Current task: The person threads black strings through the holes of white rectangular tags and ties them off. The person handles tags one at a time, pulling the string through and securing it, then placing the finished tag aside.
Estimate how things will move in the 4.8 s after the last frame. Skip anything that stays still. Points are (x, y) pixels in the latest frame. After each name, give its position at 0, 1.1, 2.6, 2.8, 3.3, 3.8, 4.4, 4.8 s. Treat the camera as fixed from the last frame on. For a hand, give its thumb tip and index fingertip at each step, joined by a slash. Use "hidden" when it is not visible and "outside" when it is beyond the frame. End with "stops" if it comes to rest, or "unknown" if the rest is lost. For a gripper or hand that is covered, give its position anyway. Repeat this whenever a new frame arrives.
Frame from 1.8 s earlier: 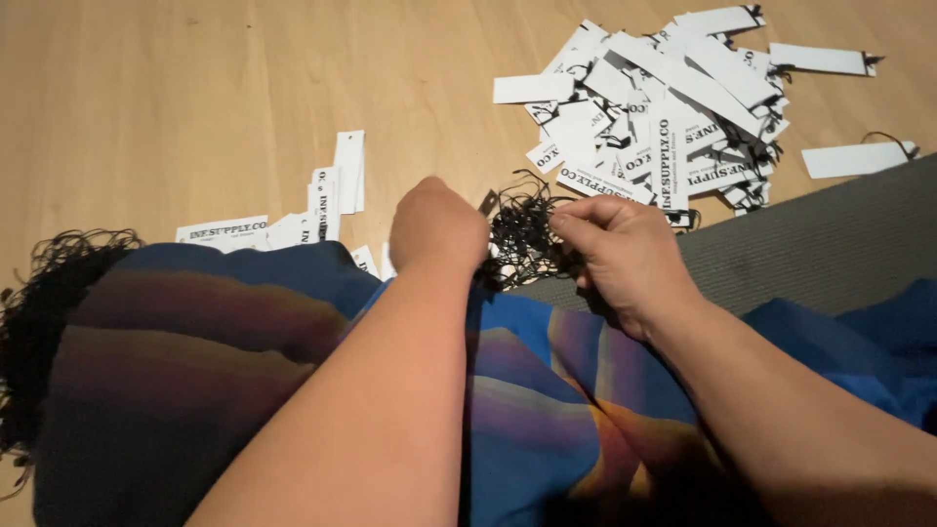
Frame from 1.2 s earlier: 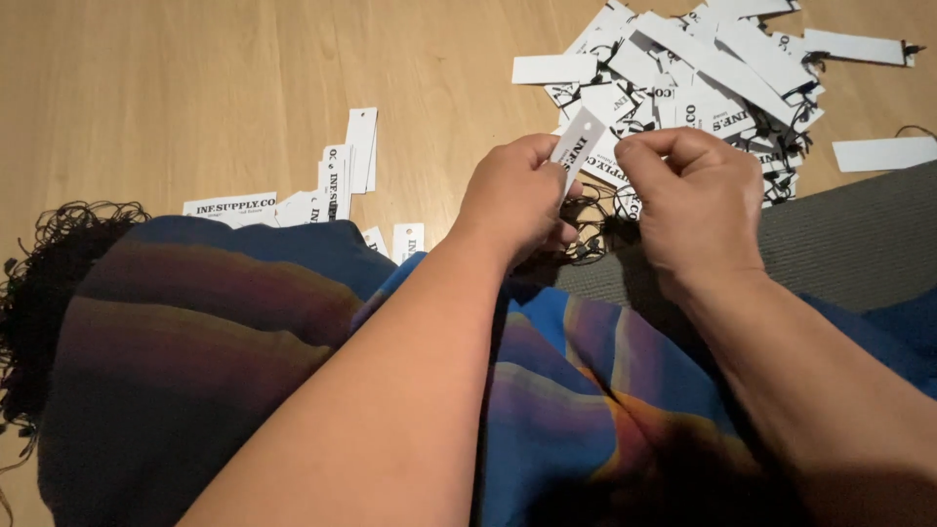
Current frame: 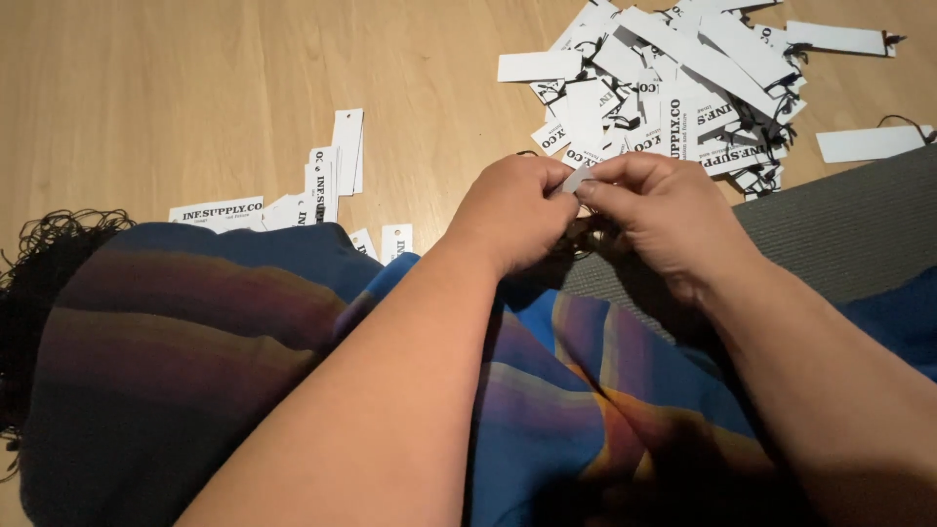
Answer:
white printed hang tag: (575, 181) (544, 236) (539, 225) (545, 224) (562, 233) (567, 224) (553, 211) (556, 184)
black tag string: (580, 187) (586, 199) (574, 145) (571, 153) (589, 159) (588, 153) (582, 146) (576, 152)
left hand: (565, 203)/(582, 201) (569, 192)/(581, 202) (574, 144)/(565, 153) (573, 151)/(569, 161) (595, 161)/(581, 158) (591, 153)/(581, 152) (582, 141)/(572, 147) (594, 174)/(566, 130)
right hand: (575, 194)/(575, 184) (576, 178)/(586, 181) (575, 163)/(569, 181) (578, 166)/(589, 180) (577, 176)/(578, 176) (577, 168)/(577, 163) (556, 162)/(568, 169) (587, 153)/(617, 174)

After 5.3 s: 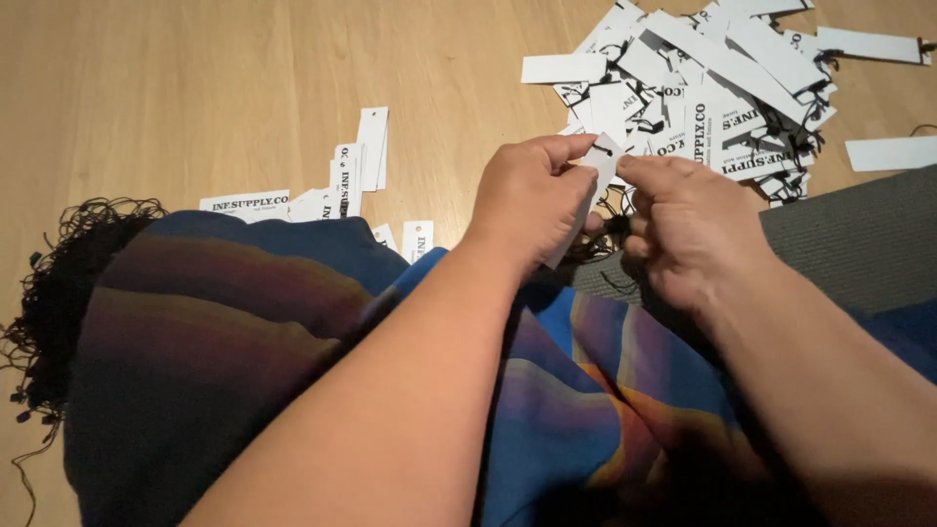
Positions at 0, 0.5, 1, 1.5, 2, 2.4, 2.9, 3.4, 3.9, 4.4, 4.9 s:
white printed hang tag: (587, 198) (586, 184) (585, 171) (579, 163) (589, 166) (596, 168) (589, 168) (604, 169) (603, 181) (601, 192) (578, 204)
black tag string: (605, 151) (597, 171) (603, 146) (596, 147) (604, 150) (610, 152) (605, 145) (623, 157) (592, 174) (621, 184) (598, 177)
left hand: (586, 174)/(600, 141) (572, 180)/(601, 164) (619, 176)/(596, 141) (562, 179)/(578, 146) (589, 189)/(625, 151) (573, 176)/(594, 152) (605, 187)/(588, 133) (592, 187)/(624, 148) (565, 204)/(598, 198) (643, 202)/(605, 179) (613, 162)/(599, 192)
right hand: (619, 158)/(639, 171) (584, 184)/(605, 200) (610, 178)/(638, 180) (608, 167)/(625, 180) (602, 149)/(616, 161) (616, 159)/(634, 178) (612, 166)/(627, 177) (617, 169)/(644, 179) (596, 200)/(593, 209) (627, 165)/(636, 172) (614, 168)/(625, 167)

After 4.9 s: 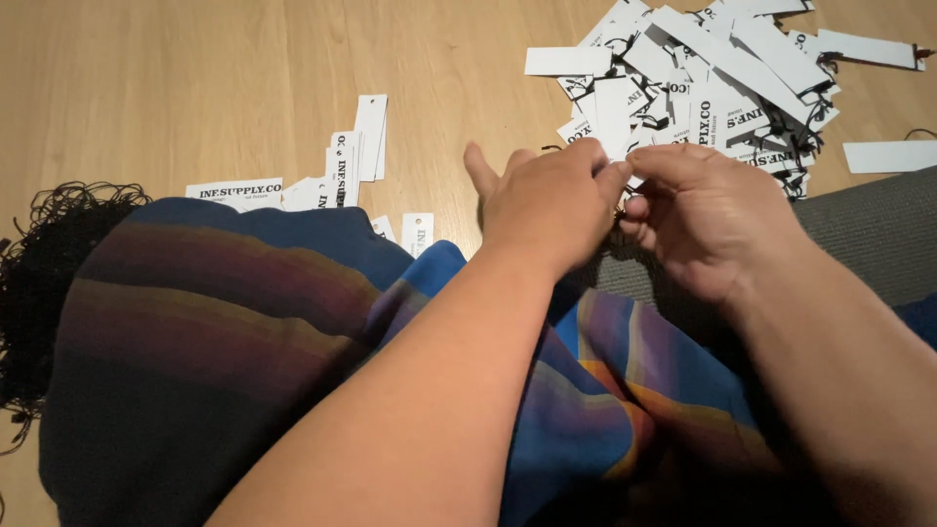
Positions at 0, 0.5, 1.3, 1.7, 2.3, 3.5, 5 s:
white printed hang tag: (589, 200) (565, 212) (666, 136) stops
white printed hang tag: (369, 138) (369, 138) (392, 144) (500, 176) (525, 100) (543, 173) (573, 140)
white printed hang tag: (382, 142) (382, 142) (401, 146) (427, 146) (419, 167) stops
black tag string: (607, 173) (584, 166) (626, 134) stops
black tag string: hidden hidden hidden (568, 226) (592, 160) (638, 141) (634, 151)
left hand: (626, 158)/(607, 188) (553, 153)/(556, 187) (448, 180)/(442, 188) (442, 171)/(440, 176) (510, 178)/(547, 143) (490, 181)/(496, 165) (498, 121)/(545, 108)
right hand: (624, 164)/(636, 164) (603, 184)/(598, 188) (606, 193)/(614, 183) (579, 232)/(581, 224) (602, 148)/(604, 158) (700, 121)/(697, 130) (659, 137)/(664, 153)

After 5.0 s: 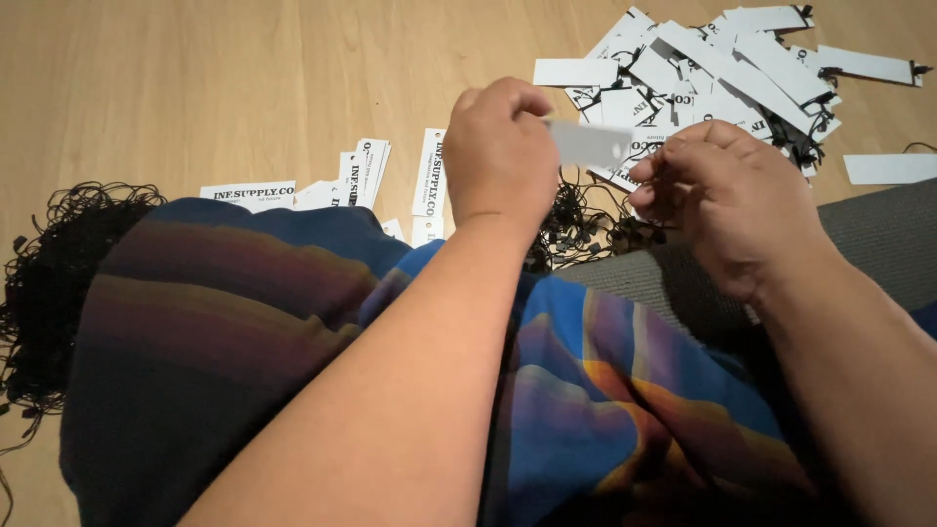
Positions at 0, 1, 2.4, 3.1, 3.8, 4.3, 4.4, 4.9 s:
white printed hang tag: (583, 145) (552, 221) (538, 288) (538, 267) (582, 212) (587, 174) (589, 176) (618, 189)
black tag string: (640, 158) (562, 134) (602, 162) (614, 144) (588, 175) (638, 148) (635, 150) (644, 164)
left hand: (508, 127)/(554, 115) (560, 114)/(575, 134) (591, 209)/(582, 142) (512, 176)/(517, 187) (546, 142)/(539, 174) (556, 187)/(594, 161) (566, 186)/(600, 163) (596, 204)/(632, 177)
right hand: (664, 145)/(670, 159) (645, 178)/(646, 143) (641, 163)/(636, 181) (756, 124)/(756, 142) (600, 188)/(600, 189) (653, 145)/(650, 131) (647, 153)/(637, 154) (661, 165)/(651, 171)

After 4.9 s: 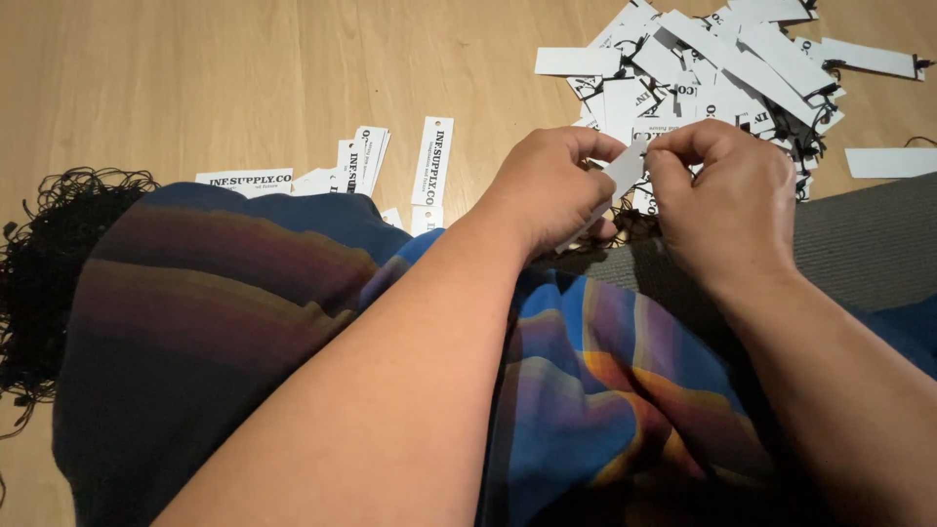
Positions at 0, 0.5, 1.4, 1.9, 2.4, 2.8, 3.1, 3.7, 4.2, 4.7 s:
white printed hang tag: (619, 177) (610, 177) (584, 205) (584, 206) (605, 211) (594, 191) (578, 168) (592, 192) (594, 181) (598, 171)
black tag string: (646, 152) (633, 160) (615, 184) (630, 171) (611, 212) (653, 146) (607, 127) (634, 147) (639, 135) (633, 163)
left hand: (598, 191)/(634, 165) (589, 197)/(634, 177) (593, 198)/(602, 202) (612, 190)/(625, 189) (585, 220)/(618, 220) (617, 162)/(605, 140) (595, 133)/(575, 113) (621, 165)/(628, 157) (616, 115)/(633, 141) (634, 167)/(624, 158)
right hand: (662, 153)/(652, 160) (627, 165)/(632, 150) (611, 184)/(620, 198) (632, 180)/(651, 186) (616, 218)/(598, 206) (664, 161)/(656, 175) (671, 179)/(677, 191) (686, 111)/(663, 111) (643, 144)/(651, 147) (613, 179)/(623, 172)

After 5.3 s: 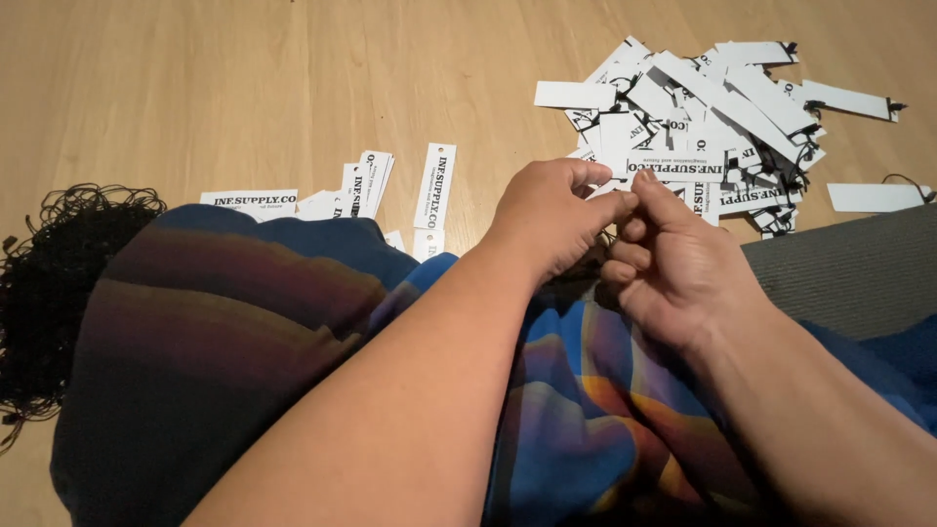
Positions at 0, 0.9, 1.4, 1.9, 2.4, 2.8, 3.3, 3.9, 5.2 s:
white printed hang tag: (605, 190) (599, 211) (606, 193) (597, 217) (605, 198) (591, 233) (587, 243) (578, 265) (567, 278)
black tag string: (622, 184) (641, 174) (625, 181) (634, 178) (621, 189) (629, 185) (620, 191) (590, 198) (620, 203)
left hand: (626, 201)/(604, 176) (639, 169)/(635, 170) (636, 221)/(612, 175) (633, 184)/(629, 185) (625, 221)/(607, 173) (632, 167)/(624, 195) (620, 201)/(609, 186) (578, 230)/(589, 240) (630, 218)/(611, 203)
right hand: (631, 172)/(633, 203) (636, 179)/(640, 195) (618, 193)/(649, 207) (631, 188)/(649, 200) (625, 200)/(648, 212) (627, 189)/(635, 193) (620, 213)/(646, 221) (584, 204)/(608, 234) (604, 204)/(621, 224)

